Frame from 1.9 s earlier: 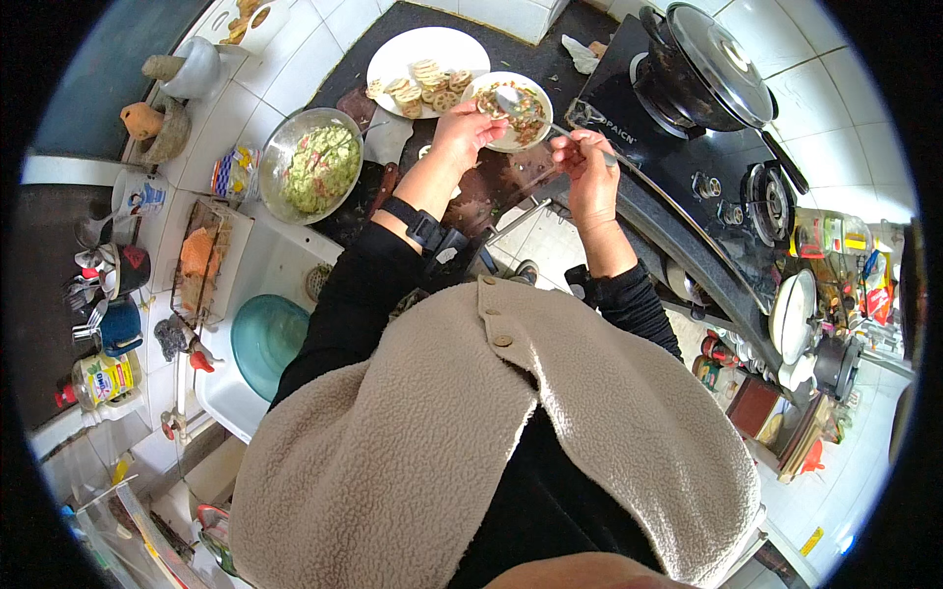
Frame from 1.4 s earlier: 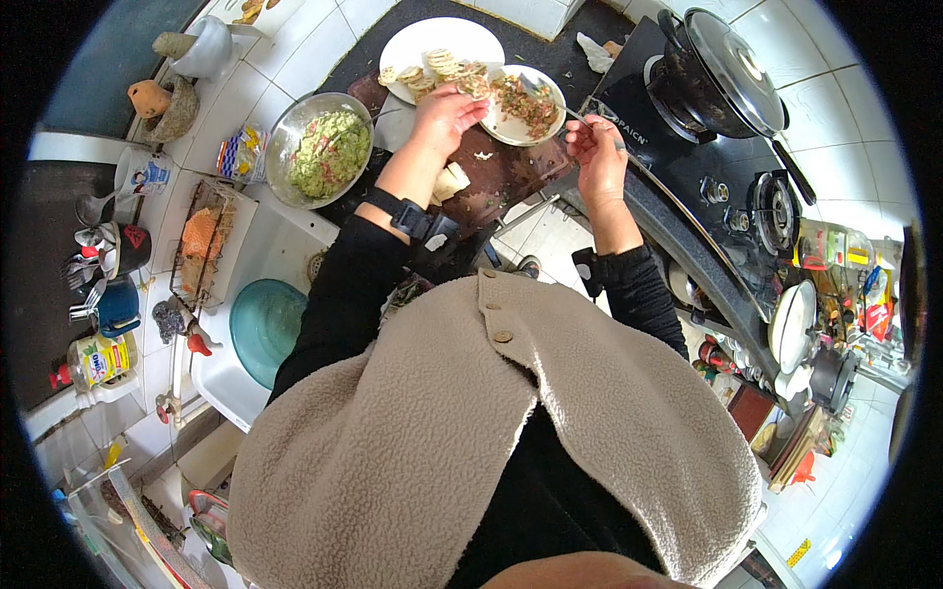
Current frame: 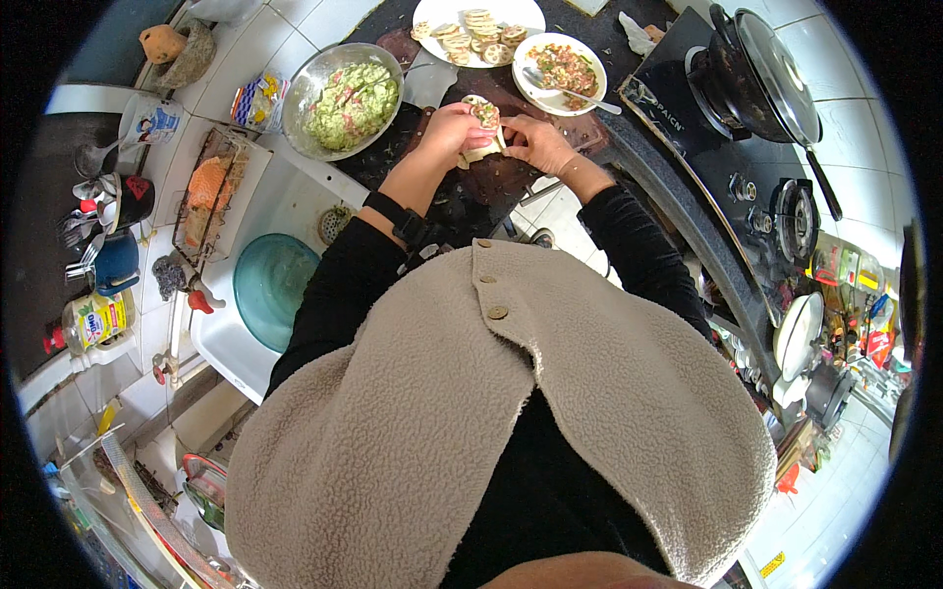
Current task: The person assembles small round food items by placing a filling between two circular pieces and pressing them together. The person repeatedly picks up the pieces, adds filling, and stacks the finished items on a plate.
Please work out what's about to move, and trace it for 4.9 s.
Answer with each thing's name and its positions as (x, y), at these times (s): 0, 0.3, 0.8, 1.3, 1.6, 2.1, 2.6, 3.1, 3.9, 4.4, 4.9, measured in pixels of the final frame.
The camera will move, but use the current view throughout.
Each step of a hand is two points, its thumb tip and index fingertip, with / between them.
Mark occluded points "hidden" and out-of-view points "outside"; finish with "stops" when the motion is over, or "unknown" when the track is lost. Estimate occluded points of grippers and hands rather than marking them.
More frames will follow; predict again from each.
lotus root slice with filling: (482, 112) (483, 112) (477, 106) (505, 105) (471, 27) hidden hidden hidden hidden hidden hidden
lotus root slice: (500, 137) (516, 127) (506, 119) (506, 102) (472, 23) (462, 21) (452, 20) (443, 19) stops
lotus root slice: hidden hidden hidden hidden hidden hidden hidden (491, 141) (505, 105) (508, 102) (510, 100)
left hand: (480, 117)/(483, 115) (480, 118)/(485, 114) (497, 115)/(501, 113) (501, 101)/(505, 99) (465, 25)/(462, 22) (433, 13)/(424, 15) (434, 9)/(433, 6) (484, 144)/(478, 133) (507, 92)/(514, 98) (514, 103)/(520, 97) (515, 102)/(523, 97)
right hand: (507, 152)/(496, 123) (512, 145)/(518, 111) (516, 135)/(505, 99) (534, 125)/(539, 96) (571, 144)/(570, 121) (609, 176)/(608, 156) (587, 177)/(583, 158) (500, 152)/(483, 123) (606, 111)/(608, 105) (586, 97)/(586, 87) (580, 120)/(568, 118)

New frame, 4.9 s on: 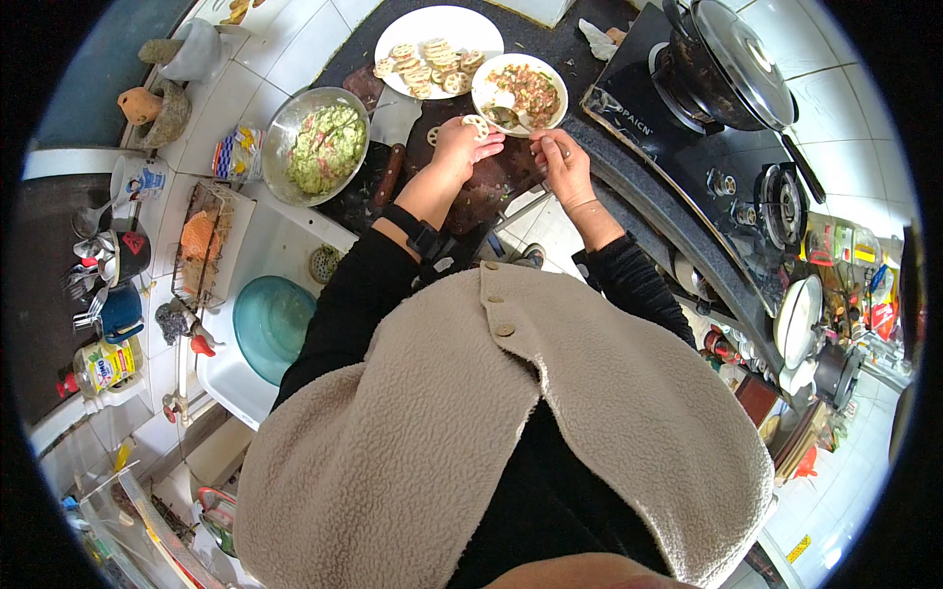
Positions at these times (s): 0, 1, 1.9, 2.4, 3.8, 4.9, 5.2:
metal spoon: (530, 125) (568, 111) (560, 104) (567, 115) (531, 108) stops
lotus root slice: (476, 127) (505, 97) (503, 106) (499, 104) (446, 142) (483, 138) (499, 127)
lotus root slice: hidden hidden hidden hidden (481, 151) (487, 138) (500, 124)
left hand: (481, 128)/(489, 121) (506, 107)/(510, 98) (500, 111)/(506, 105) (495, 101)/(502, 100) (443, 150)/(450, 142) (484, 137)/(485, 130) (496, 122)/(501, 115)
right hand: (544, 139)/(533, 139) (589, 143)/(577, 136) (610, 117)/(591, 116) (616, 133)/(597, 128) (478, 169)/(479, 134) (497, 141)/(493, 134) (524, 127)/(515, 98)

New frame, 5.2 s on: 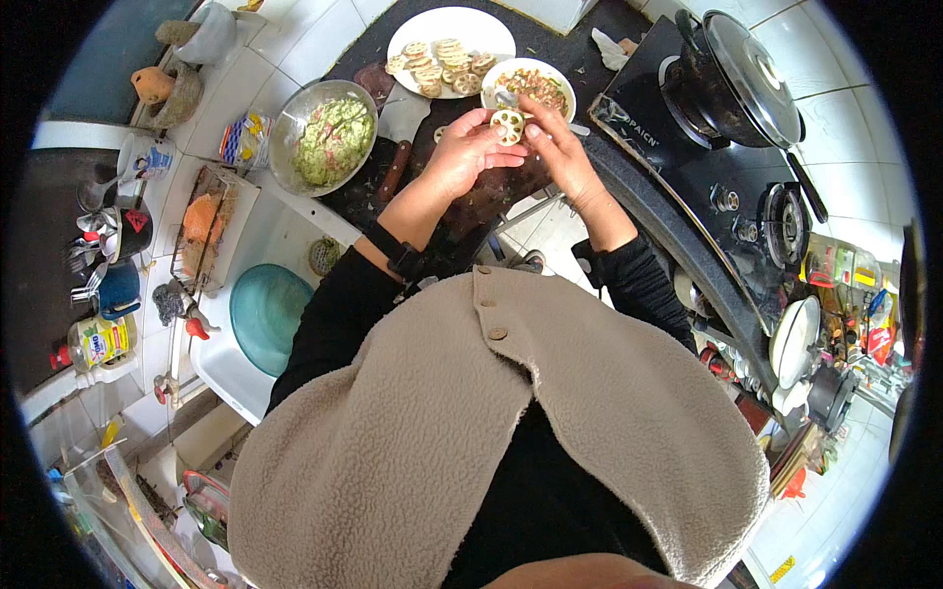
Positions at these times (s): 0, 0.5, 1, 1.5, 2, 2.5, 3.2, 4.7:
lotus root slice: (505, 130) (526, 133) (529, 140) (534, 137) (458, 57) hidden hidden hidden
lotus root slice: (507, 127) (528, 132) (532, 138) (536, 136) (459, 54) (485, 43) hidden (483, 40)
left hand: (502, 124)/(509, 118) (523, 128)/(531, 122) (529, 138)/(537, 132) (534, 137)/(541, 131) (459, 58)/(456, 50) (479, 39)/(478, 36) (475, 100)/(474, 99) (481, 175)/(485, 135)
right hand: (530, 130)/(523, 101) (556, 116)/(530, 106) (562, 129)/(539, 114) (577, 108)/(554, 97) (553, 115)/(546, 78) (605, 140)/(608, 109) (594, 166)/(588, 157) (501, 166)/(492, 161)

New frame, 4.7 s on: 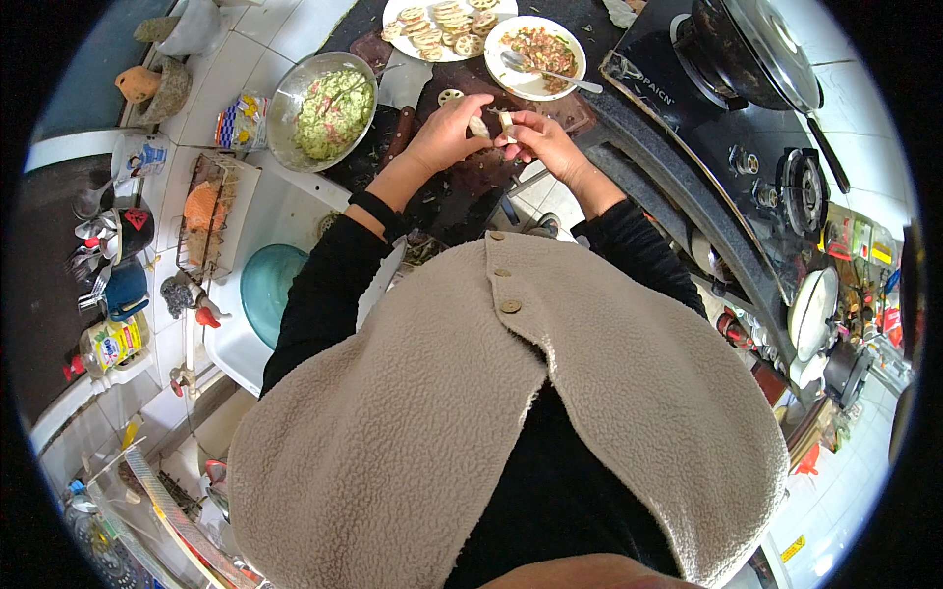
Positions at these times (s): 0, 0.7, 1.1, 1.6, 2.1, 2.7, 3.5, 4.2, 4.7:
metal spoon: (551, 74) (551, 74) (551, 58) (562, 44) (570, 61) (574, 86) (555, 86) (600, 62) (615, 63)
lotus root slice: (479, 127) (482, 105) (495, 97) (497, 95) (502, 96) (514, 105) (509, 96) (514, 48) (532, 50)
left hand: (490, 138)/(491, 96) (469, 92)/(474, 87) (486, 81)/(489, 78) (489, 82)/(489, 79) (494, 84)/(495, 82) (504, 91)/(506, 90) (501, 83)/(500, 86) (494, 38)/(504, 36) (520, 51)/(525, 35)
right hand: (511, 127)/(501, 122) (517, 134)/(527, 113) (565, 67)/(569, 61) (571, 59)/(567, 52) (587, 79)/(581, 69) (589, 105)/(581, 96) (586, 92)/(572, 92) (619, 76)/(602, 69) (613, 96)/(603, 86)

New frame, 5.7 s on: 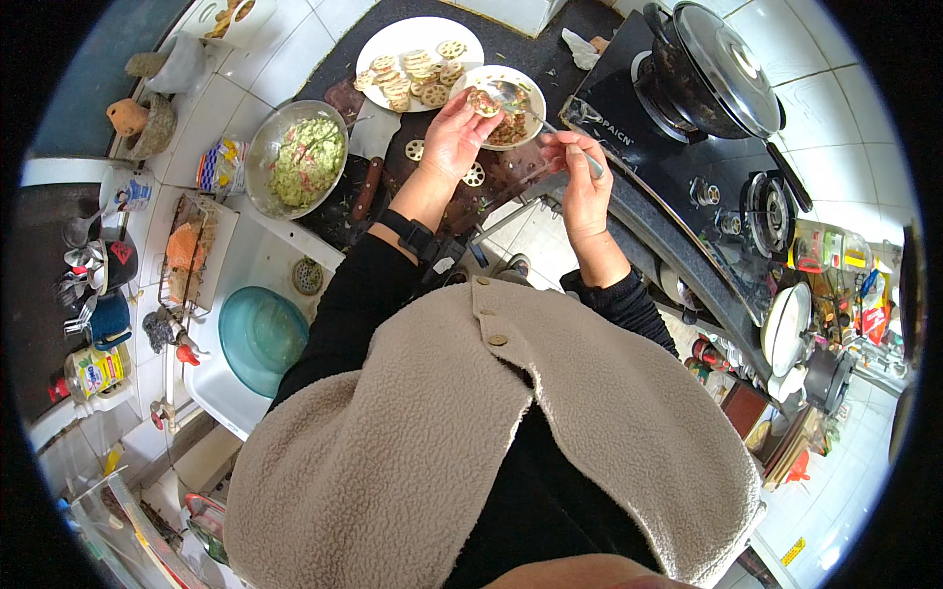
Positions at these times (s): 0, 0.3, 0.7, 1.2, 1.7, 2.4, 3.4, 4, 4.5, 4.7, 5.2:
metal spoon: (545, 125) (537, 123) (549, 106) (542, 108) (553, 115) (527, 131) (511, 124) stops
lotus root slice: (483, 102) (488, 108) (485, 109) (490, 116) (489, 118) (432, 104) (441, 151) (458, 152) (465, 151) (465, 150) (446, 35)
lotus root slice: (473, 174) (473, 174) (473, 174) (473, 174) (473, 174) (473, 174) (460, 146) (461, 149) (467, 149) (467, 148) (448, 33)
left hand: (472, 103)/(477, 86) (473, 105)/(479, 90) (470, 106)/(480, 93) (473, 112)/(488, 106) (474, 112)/(487, 106) (417, 107)/(429, 93) (431, 153)/(428, 143) (442, 134)/(445, 141) (457, 142)/(456, 142) (462, 143)/(457, 139) (447, 32)/(441, 25)
right hand: (572, 145)/(557, 139) (570, 138)/(555, 132) (585, 120)/(567, 116) (572, 126)/(554, 121) (586, 133)/(568, 127) (551, 130)/(541, 132) (455, 164)/(467, 145) (456, 166)/(471, 138) (458, 162)/(475, 137) (462, 166)/(479, 135) (514, 196)/(517, 168)

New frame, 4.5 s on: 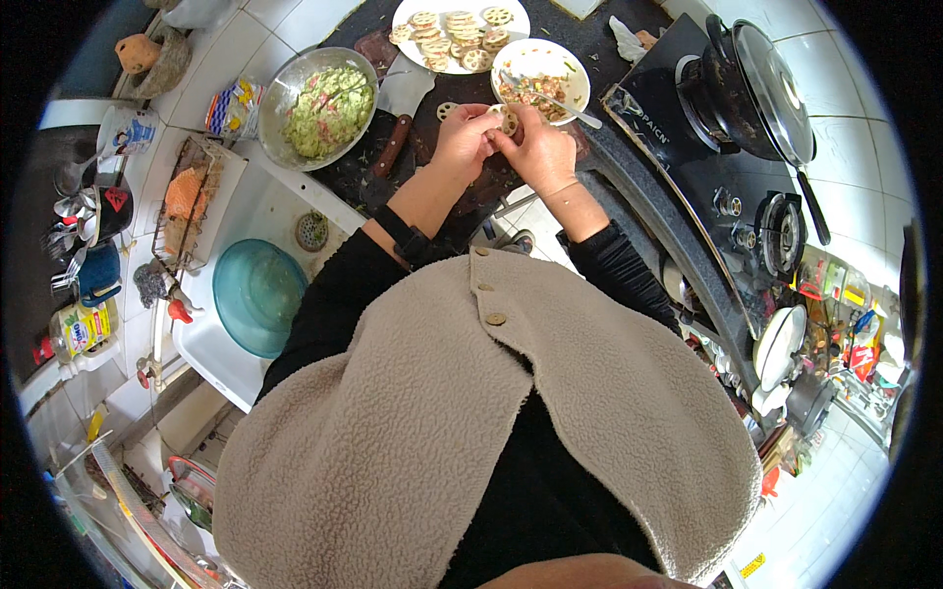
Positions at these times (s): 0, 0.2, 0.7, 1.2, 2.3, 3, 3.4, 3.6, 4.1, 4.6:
metal spoon: (553, 100) (553, 100) (553, 100) (553, 100) (553, 100) (553, 100) (553, 100) (551, 94) (559, 111) (549, 119)
lotus root slice: (502, 121) (502, 120) (493, 1) hidden hidden hidden hidden hidden hidden hidden
lotus root slice: (504, 119) (504, 119) outside (484, 11) hidden hidden (496, 4) stops
lotus root slice: (461, 149) (461, 149) (461, 149) (461, 149) (472, 150) (491, 148) (484, 130) (486, 119) (491, 111) (476, 102)
left hand: (495, 111)/(493, 110) (500, 113)/(493, 107) outside outside (429, 186)/(428, 163) (465, 136)/(466, 121) (489, 126)/(495, 126) (487, 113)/(495, 114) (492, 111)/(499, 108) (481, 104)/(485, 100)
right hand: (494, 132)/(515, 108) (498, 136)/(519, 108) (546, 175)/(553, 147) (578, 194)/(579, 171) (478, 166)/(477, 132) (492, 168)/(497, 131) (566, 134)/(578, 125) (578, 105)/(582, 97) (570, 121)/(564, 112) (550, 134)/(545, 126)

